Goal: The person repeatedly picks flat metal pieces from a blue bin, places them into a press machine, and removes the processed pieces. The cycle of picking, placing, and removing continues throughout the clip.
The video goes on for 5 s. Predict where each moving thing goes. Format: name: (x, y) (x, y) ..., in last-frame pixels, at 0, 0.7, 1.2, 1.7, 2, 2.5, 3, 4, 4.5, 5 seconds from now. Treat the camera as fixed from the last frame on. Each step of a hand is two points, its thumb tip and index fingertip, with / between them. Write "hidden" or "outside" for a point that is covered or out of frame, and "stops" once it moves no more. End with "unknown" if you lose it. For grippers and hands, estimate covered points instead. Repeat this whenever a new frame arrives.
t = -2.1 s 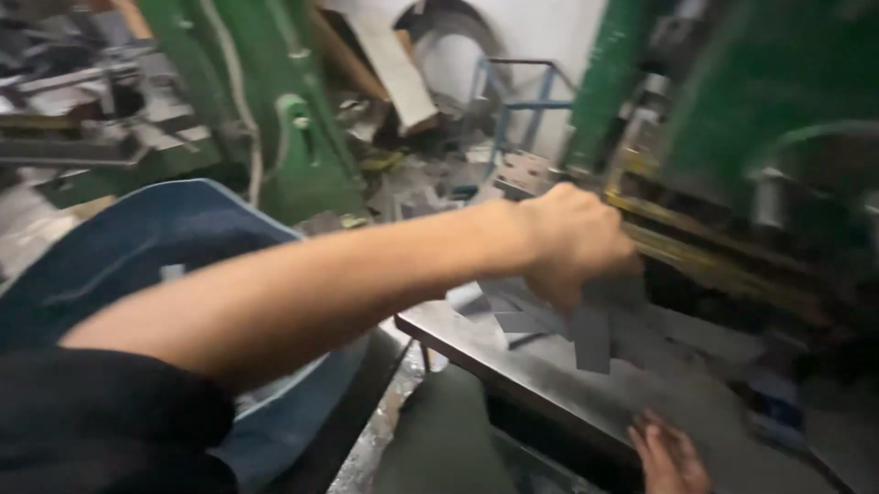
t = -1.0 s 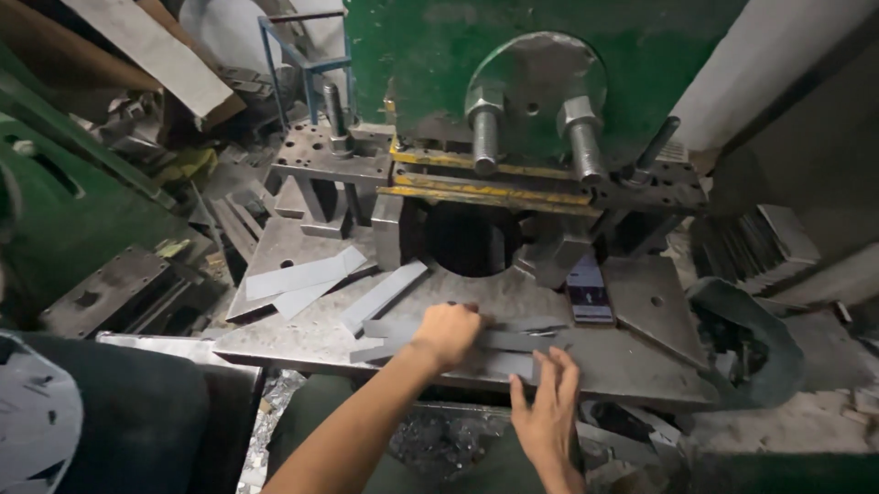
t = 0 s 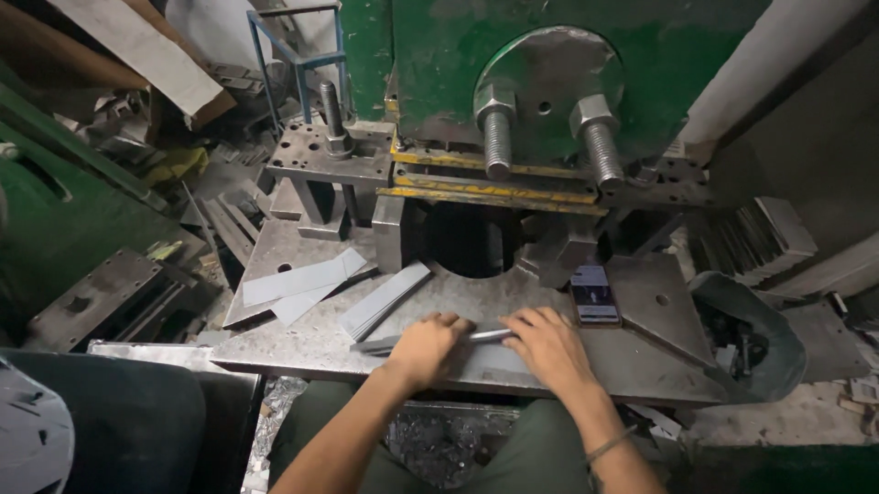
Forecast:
bunch of grey metal strips: (478, 336) (470, 330) (458, 334) (445, 334) (461, 330) (471, 332) (468, 335) (467, 335) (466, 336) (473, 332)
stack of grey metal strips: (385, 301) (385, 301) (385, 301) (385, 301) (385, 301) (385, 301) (395, 289) (401, 283) (387, 294) (384, 300)
left hand: (457, 364)/(463, 328) (444, 349)/(439, 332) (442, 345)/(427, 304) (376, 357)/(338, 338) (436, 354)/(392, 329) (423, 330)/(401, 304) (369, 313)/(373, 293) (421, 282)/(428, 269) (370, 322)/(368, 292) (435, 371)/(404, 321)
right hand: (506, 342)/(503, 325) (506, 340)/(518, 319) (480, 344)/(482, 326) (493, 336)/(497, 313) (493, 339)/(497, 314) (497, 339)/(500, 318) (497, 338)/(500, 318) (498, 338)/(503, 319) (498, 339)/(502, 319) (497, 342)/(498, 310)

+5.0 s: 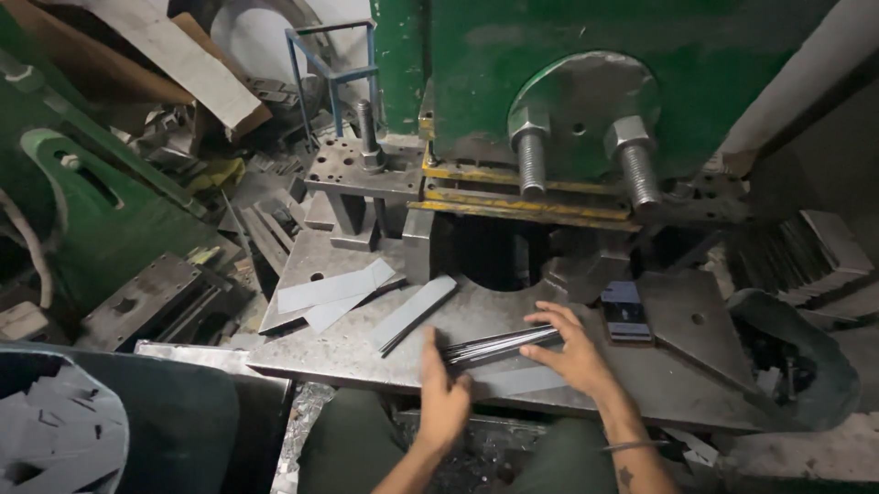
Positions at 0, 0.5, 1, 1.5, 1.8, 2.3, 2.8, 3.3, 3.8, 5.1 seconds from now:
bunch of grey metal strips: (500, 344) (512, 340) (515, 343) (507, 344) (505, 346) (504, 339) (505, 341) (501, 344) (508, 348) (444, 324)
single grey metal strip: (519, 380) (519, 380) (519, 380) (519, 380) (519, 380) (519, 380) (519, 380) (489, 357) hidden hidden
few fanned metal strips: hidden hidden hidden (484, 319) (449, 301) (323, 295) (348, 288) stops
left hand: (462, 382)/(431, 331) (487, 351)/(481, 328) (478, 344)/(481, 339) (442, 326)/(449, 317) (407, 325)/(419, 329) (282, 326)/(288, 325) (453, 397)/(466, 366) (452, 373)/(446, 362) (476, 361)/(457, 315) (412, 343)/(410, 338)
right hand: (524, 355)/(526, 323) (527, 353)/(529, 314) (530, 355)/(540, 314) (528, 353)/(541, 309) (526, 351)/(534, 317) (525, 350)/(530, 324) (525, 350)/(530, 325) (525, 353)/(528, 330) (528, 365)/(534, 330) (489, 315)/(489, 289)

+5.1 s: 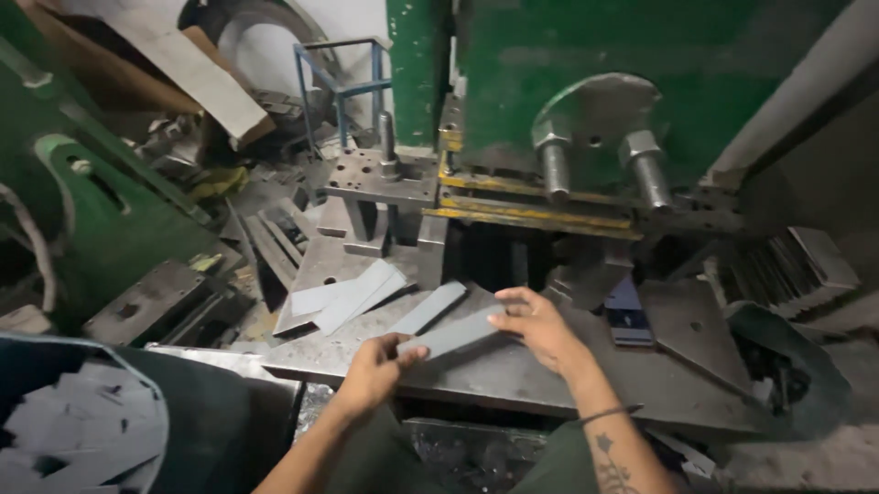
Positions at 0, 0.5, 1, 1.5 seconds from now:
bunch of grey metal strips: (453, 333) (423, 311) (428, 306) (432, 305)
left hand: (423, 351)/(420, 347) (389, 329)/(369, 316) (399, 343)/(393, 323) (399, 350)/(396, 325)
right hand: (497, 325)/(496, 300) (458, 292)/(481, 278) (447, 297)/(462, 277) (452, 296)/(465, 287)

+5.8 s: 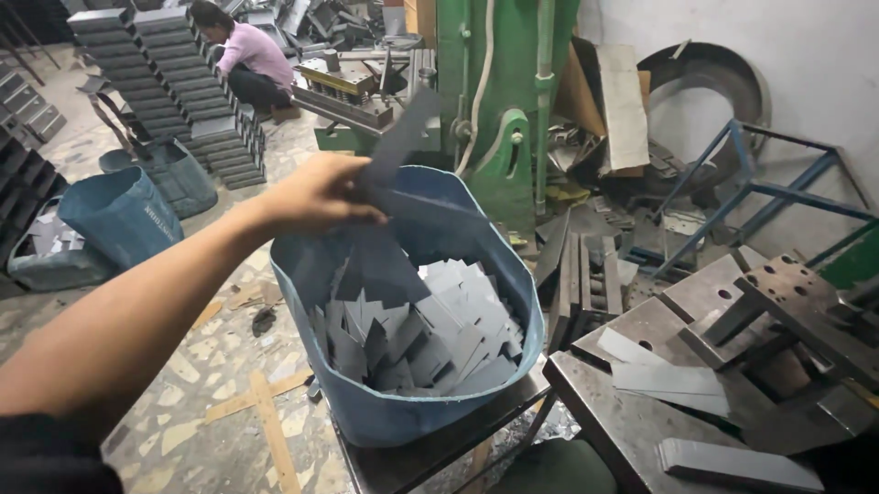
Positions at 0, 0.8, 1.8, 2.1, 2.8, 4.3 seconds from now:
second bunch of grey metal strips: (389, 206) (693, 342) outside outside outside outside
left hand: (382, 225)/(367, 200) (682, 349)/(675, 314) outside outside outside outside
right hand: (741, 488)/(741, 445) outside outside outside outside outside

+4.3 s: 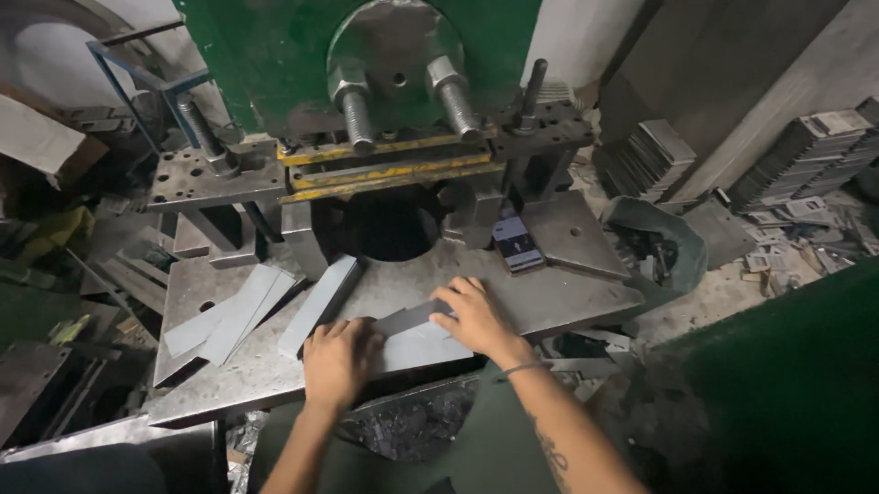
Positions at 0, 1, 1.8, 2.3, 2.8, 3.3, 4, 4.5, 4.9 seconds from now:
flat grey metal strip: hidden hidden hidden hidden hidden hidden (226, 286) (238, 314) (237, 316)
left hand: (378, 344)/(368, 330) (381, 355)/(374, 317) (376, 333)/(378, 321) (383, 317)/(382, 319) (387, 339)/(388, 316) (373, 318)/(374, 310) (204, 326)/(204, 318) (231, 317)/(219, 301) (382, 341)/(366, 298)
right hand: (434, 319)/(434, 302) (429, 327)/(419, 288) (422, 363)/(417, 337) (426, 322)/(426, 321) (428, 315)/(441, 273) (425, 313)/(431, 280) (427, 314)/(426, 299) stops

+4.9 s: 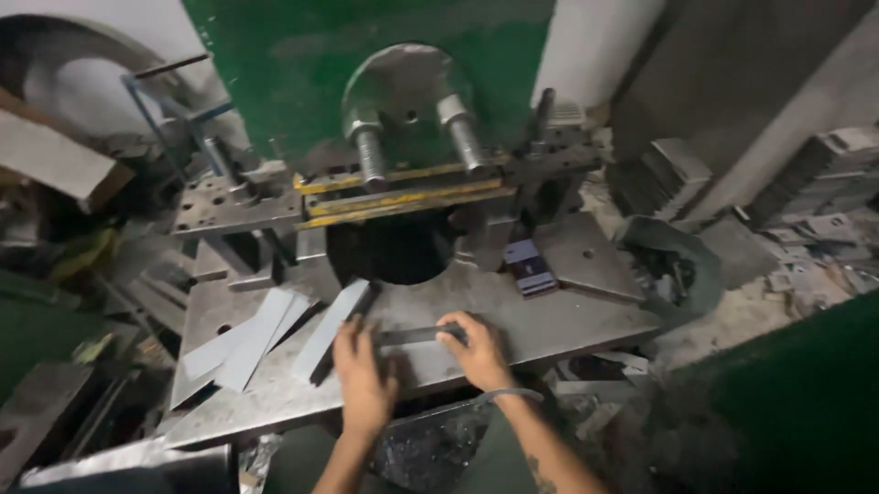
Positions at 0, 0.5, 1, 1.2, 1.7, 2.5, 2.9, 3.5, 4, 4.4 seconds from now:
second bunch of grey metal strips: (412, 335) (421, 334) (412, 337) (413, 340) (431, 336) (437, 342) (435, 340) (434, 341) (443, 339) (417, 350)
narrow grey metal strip: hidden (357, 318) (369, 303) (368, 304) (366, 318) (349, 376) (356, 379) hidden hidden hidden
left hand: (393, 364)/(377, 321) (387, 356)/(387, 321) (371, 333)/(369, 316) (368, 330)/(369, 318) (376, 366)/(372, 331) (327, 437)/(328, 394) (326, 430)/(333, 394) (381, 385)/(377, 364) (414, 359)/(405, 326) (386, 375)/(379, 365)
right hand: (441, 340)/(441, 326) (440, 338)/(440, 307) (444, 340)/(438, 326) (446, 341)/(440, 329) (469, 338)/(462, 325) (470, 341)/(463, 330) (469, 339)/(462, 326) (469, 341)/(463, 328) (470, 348)/(464, 326) (455, 336)/(454, 304)

